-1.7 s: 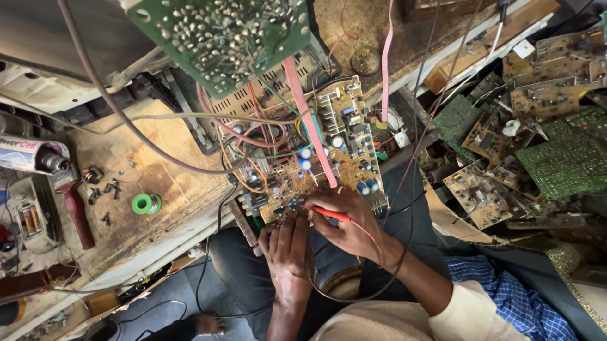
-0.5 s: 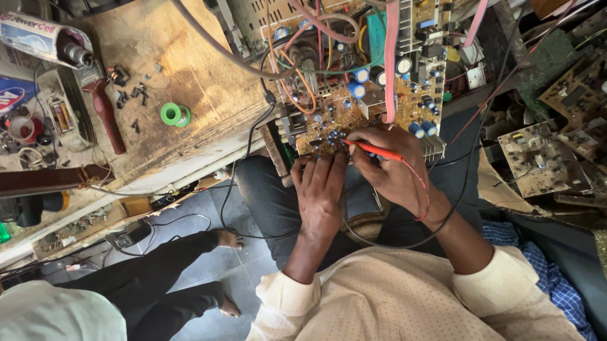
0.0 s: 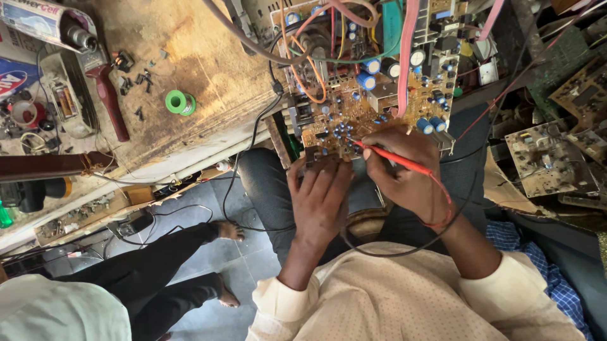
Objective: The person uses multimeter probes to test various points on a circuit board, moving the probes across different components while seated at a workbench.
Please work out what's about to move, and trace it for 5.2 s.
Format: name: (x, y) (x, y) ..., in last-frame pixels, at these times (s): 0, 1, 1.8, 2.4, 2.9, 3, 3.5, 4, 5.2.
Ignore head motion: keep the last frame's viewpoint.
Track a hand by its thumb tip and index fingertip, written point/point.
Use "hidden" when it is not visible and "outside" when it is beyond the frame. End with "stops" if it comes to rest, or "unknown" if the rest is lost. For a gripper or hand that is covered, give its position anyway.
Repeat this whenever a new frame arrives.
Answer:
red multimeter probe: (396, 158) (353, 166) stops
black multimeter probe: (335, 186) (304, 178) (303, 178) (304, 179) (307, 179) (305, 179) stops
left hand: (347, 178)/(347, 161) (310, 152)/(305, 139) (309, 153)/(304, 140) (309, 152)/(308, 138) (313, 148)/(312, 134) (312, 149)/(311, 135) (312, 148)/(311, 134) (312, 147)/(310, 133) (308, 148)/(305, 135)
right hand: (367, 150)/(366, 143) (334, 156)/(326, 139) (334, 152)/(325, 136) (333, 152)/(325, 134) (337, 152)/(329, 131) (336, 156)/(328, 132) (337, 154)/(328, 131) (337, 152)/(324, 134) (334, 157)/(323, 134)

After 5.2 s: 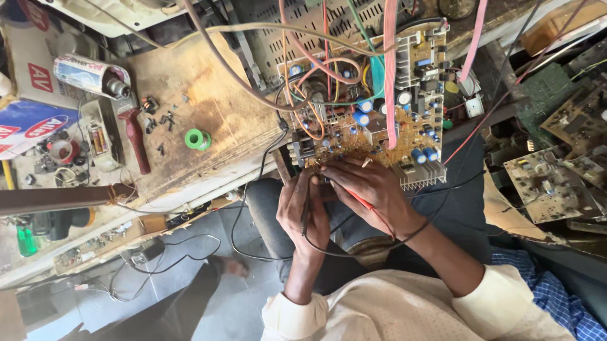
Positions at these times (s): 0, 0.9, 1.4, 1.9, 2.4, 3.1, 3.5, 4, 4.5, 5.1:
red multimeter probe: (353, 194) (350, 194) (350, 193) (350, 193) (350, 193) (323, 210) (329, 219) (322, 230) (308, 218) (305, 210)
black multimeter probe: (306, 206) (306, 205) (305, 205) (304, 206) (304, 206) (323, 230) (331, 231) (373, 207) (362, 195) (349, 196)
left hand: (311, 180)/(309, 169) (311, 180)/(308, 168) (309, 180)/(307, 168) (310, 179)/(307, 168) (309, 179)/(306, 168) (337, 205)/(294, 186) (328, 204)/(304, 186) (328, 205)/(313, 178) (313, 191)/(306, 179) (312, 188)/(305, 176)
right hand: (335, 188)/(325, 168) (334, 185)/(323, 167) (333, 184)/(323, 167) (333, 185)/(323, 167) (333, 185)/(323, 165) (335, 219)/(318, 205) (343, 223)/(329, 203) (355, 193)/(370, 187) (341, 185)/(337, 170) (330, 183)/(321, 169)

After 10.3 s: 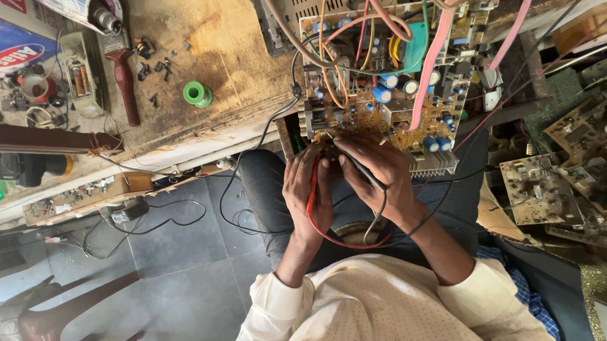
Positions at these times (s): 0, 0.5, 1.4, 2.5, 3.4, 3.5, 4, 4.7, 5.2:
black multimeter probe: (361, 168) (358, 167) (354, 155) stops
right hand: (343, 158)/(337, 139) (340, 158)/(334, 140) (333, 152)/(330, 134) (335, 151)/(332, 131) stops

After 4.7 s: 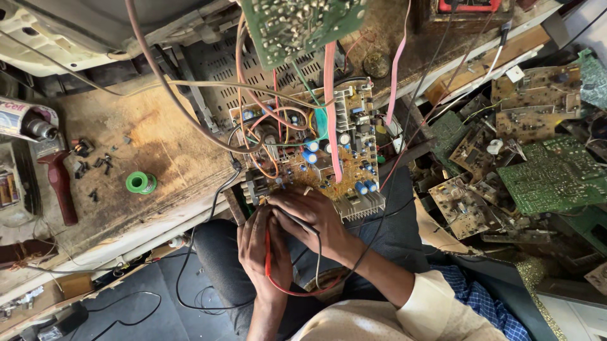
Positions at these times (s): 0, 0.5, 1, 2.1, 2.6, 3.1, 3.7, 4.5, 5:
red multimeter probe: (267, 246) (269, 247) (283, 244) stops
black multimeter probe: (294, 219) (293, 219) (306, 206) (297, 211) (296, 204) (299, 207) (297, 208) (303, 206) (308, 205)
right hand: (277, 215)/(271, 197) (277, 216)/(269, 198) (280, 207)/(275, 195) (274, 211)/(270, 200) (276, 205)/(275, 193) (275, 208)/(271, 197) (278, 209)/(274, 196) (280, 204)/(277, 193) (282, 201)/(279, 192)

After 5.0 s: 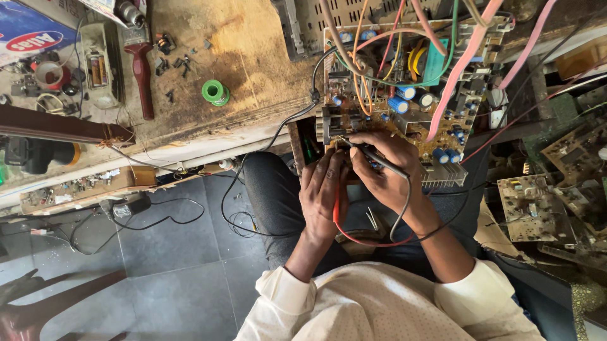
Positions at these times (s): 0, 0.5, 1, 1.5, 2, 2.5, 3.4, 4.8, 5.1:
black multimeter probe: (381, 160) (379, 161) (381, 161) (380, 160) (379, 160) (379, 159) (377, 158) (369, 154) (374, 156)

